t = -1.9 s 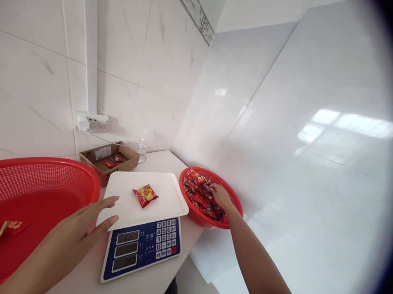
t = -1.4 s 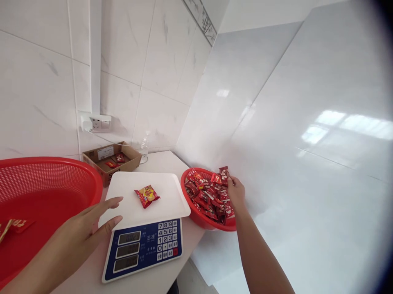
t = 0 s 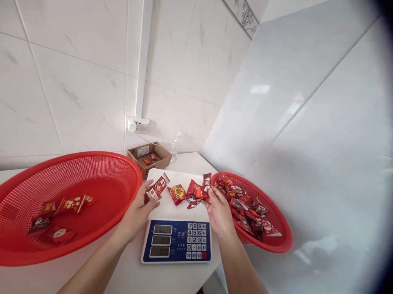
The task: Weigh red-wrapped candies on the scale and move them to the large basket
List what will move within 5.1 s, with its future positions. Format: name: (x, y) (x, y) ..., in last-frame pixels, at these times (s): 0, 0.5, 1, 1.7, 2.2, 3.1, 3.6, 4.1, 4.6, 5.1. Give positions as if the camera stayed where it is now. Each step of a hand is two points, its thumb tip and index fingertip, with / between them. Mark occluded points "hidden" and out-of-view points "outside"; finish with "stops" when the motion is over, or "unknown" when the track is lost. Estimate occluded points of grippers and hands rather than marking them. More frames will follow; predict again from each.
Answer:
small orange-red candy: (198, 192) (196, 198) (173, 207) (186, 209) stops
dark red candy with white lettering: (206, 183) (205, 187) (186, 196) (200, 192) (198, 205) stops
red candy with gold label: hidden (189, 195) (164, 198) (147, 185) (141, 181) (227, 209) (197, 206) (209, 206) (218, 214) (216, 215)
bunch of dark maroon candies: (193, 200) (190, 208) (167, 215) (150, 195) (142, 196) (130, 185) (133, 185) (127, 182) (126, 184) (123, 185)
left hand: (160, 192)/(154, 180) (178, 216)/(172, 189) (171, 201)/(174, 201) (146, 184)/(148, 187) (140, 180)/(142, 185) (123, 174)/(125, 176) (132, 180)/(128, 179) (123, 173)/(123, 176) (124, 175)/(128, 178) (120, 174)/(131, 176)
right hand: (209, 188)/(206, 186) (206, 192)/(203, 192) (187, 201)/(182, 196) (201, 197)/(198, 195) (203, 198)/(202, 192) (233, 210)/(233, 205) (195, 209)/(195, 205) (208, 208)/(209, 204) (223, 212)/(227, 206) (221, 211)/(223, 201)

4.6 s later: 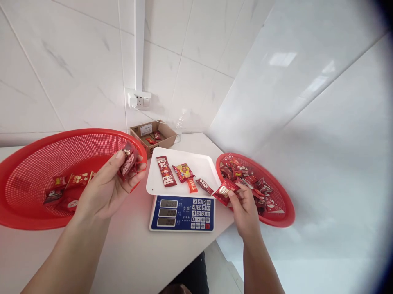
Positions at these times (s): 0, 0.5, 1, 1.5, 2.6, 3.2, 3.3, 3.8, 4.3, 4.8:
long red candy bar: (166, 171) (166, 171) (166, 171) (166, 171) (166, 171) (166, 171) (166, 171) (166, 171) (173, 177) (173, 179)
dark red candy with white lettering: (204, 185) (204, 185) (204, 185) (204, 185) (204, 185) (213, 187) (210, 186) (204, 186) stops
red candy with gold label: (225, 192) (223, 193) (212, 186) (199, 178) stops
bunch of dark maroon candies: (128, 160) (124, 161) (136, 163) (131, 164) (130, 171) (137, 168) (135, 169) (135, 171) (138, 171) (134, 168)
left hand: (125, 151)/(130, 154) (119, 148)/(133, 152) (136, 159)/(131, 152) (129, 158)/(128, 149) (131, 151)/(142, 155) (133, 155)/(139, 152) (132, 155)/(139, 152) (133, 158)/(139, 153) (137, 157)/(142, 154) (129, 153)/(136, 151)
right hand: (229, 190)/(233, 184) (227, 189)/(229, 180) (217, 184)/(214, 179) (233, 186)/(231, 180) (236, 188)/(234, 186) (214, 189)/(212, 184) (209, 189)/(205, 184) (163, 192)/(162, 177) (176, 186)/(176, 173) (228, 177)/(227, 169)

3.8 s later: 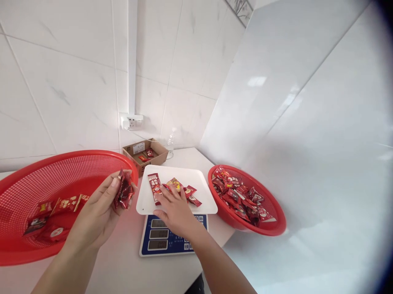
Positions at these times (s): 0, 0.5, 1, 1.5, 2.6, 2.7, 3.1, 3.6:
long red candy bar: (155, 187) (162, 195) stops
dark red candy with white lettering: (195, 201) (195, 201) (195, 201) (195, 201) (201, 202) (205, 200) (233, 201) (232, 204)
right hand: (154, 211)/(154, 195) (167, 204)/(168, 190) (217, 191)/(217, 183) (218, 200)/(220, 196) (209, 201)/(203, 198) (213, 199)/(209, 196) (232, 199)/(231, 194) (231, 202)/(229, 198)

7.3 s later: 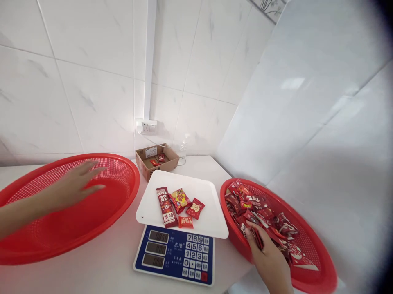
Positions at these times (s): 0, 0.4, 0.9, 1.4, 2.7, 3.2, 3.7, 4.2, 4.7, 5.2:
red and yellow candy packet: (179, 199) (179, 199) (186, 202) hidden (75, 202) stops
long red candy bar: (166, 207) (166, 207) (166, 207) (166, 207) (200, 209) (129, 177) (88, 191) stops
dark red candy with white lettering: (257, 238) (257, 238) (256, 237) (257, 238) (257, 239) (257, 239) (267, 253) (181, 268) (168, 218) (149, 201)
small red candy with black and white picture: hidden hidden hidden hidden hidden hidden hidden hidden (197, 247) (188, 210)
left hand: (104, 179)/(108, 166) (188, 218)/(190, 195) (189, 209)/(185, 199) (161, 182)/(151, 179) (201, 215)/(200, 205) (131, 182)/(138, 170) (174, 281)/(188, 236) (186, 286)/(190, 274) (165, 224)/(165, 225) (146, 203)/(149, 199)
right hand: (246, 226)/(246, 224) (247, 228)/(247, 224) (246, 229)/(246, 225) (248, 230)/(247, 226) (247, 231)/(245, 226) (247, 231)/(246, 226) (265, 244)/(258, 238) (185, 278)/(177, 245) (182, 241)/(185, 220) (196, 200)/(203, 188)

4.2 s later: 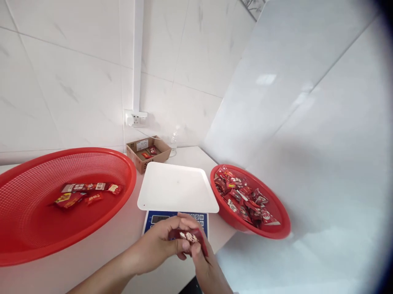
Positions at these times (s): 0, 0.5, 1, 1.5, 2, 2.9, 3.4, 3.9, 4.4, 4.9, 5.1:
dark red candy with white lettering: (187, 237) (171, 201) (153, 188) (173, 191) stops
small red candy with black and white picture: hidden (197, 221) (185, 194) stops
left hand: (196, 245)/(196, 239) (172, 205)/(170, 207) (151, 189)/(152, 187) (153, 191)/(149, 174) (142, 184)/(139, 169) (149, 188)/(145, 174) (151, 188)/(147, 175) (150, 190)/(150, 177) stops
right hand: (193, 242)/(181, 221) (185, 218)/(185, 202) (193, 184)/(197, 174) (184, 190)/(183, 180) (237, 206)/(238, 203) (236, 206)/(235, 205) (236, 207)/(235, 208) (238, 206)/(238, 209) (235, 203)/(237, 206) (238, 194)/(238, 194) (236, 192)/(237, 191)

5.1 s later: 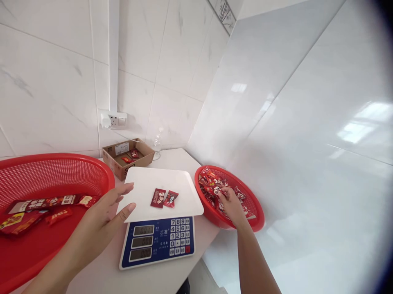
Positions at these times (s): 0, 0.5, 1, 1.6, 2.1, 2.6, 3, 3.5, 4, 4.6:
dark red candy with white emblem: (218, 191) (189, 198) (182, 203) stops
pinkish-red candy packet: hidden hidden hidden hidden hidden hidden hidden (220, 194) (171, 190) (171, 190)
small shiny red candy: hidden hidden hidden hidden hidden hidden (236, 195) (236, 188) (193, 182) (206, 193)
left hand: (132, 202)/(131, 186) (131, 202)/(131, 185) (131, 203)/(131, 186) (134, 205)/(133, 187) (135, 207)/(135, 189) (136, 209)/(136, 190) (136, 210)/(139, 190) (138, 210)/(139, 192) (133, 207)/(134, 189) (123, 197)/(122, 181)
right hand: (219, 192)/(219, 191) (195, 195)/(192, 191) (212, 196)/(212, 187) (213, 202)/(213, 197) (223, 204)/(224, 194) (221, 205)/(220, 192) (236, 197)/(234, 191) (230, 188)/(231, 182) (191, 185)/(189, 177) (202, 199)/(207, 193)

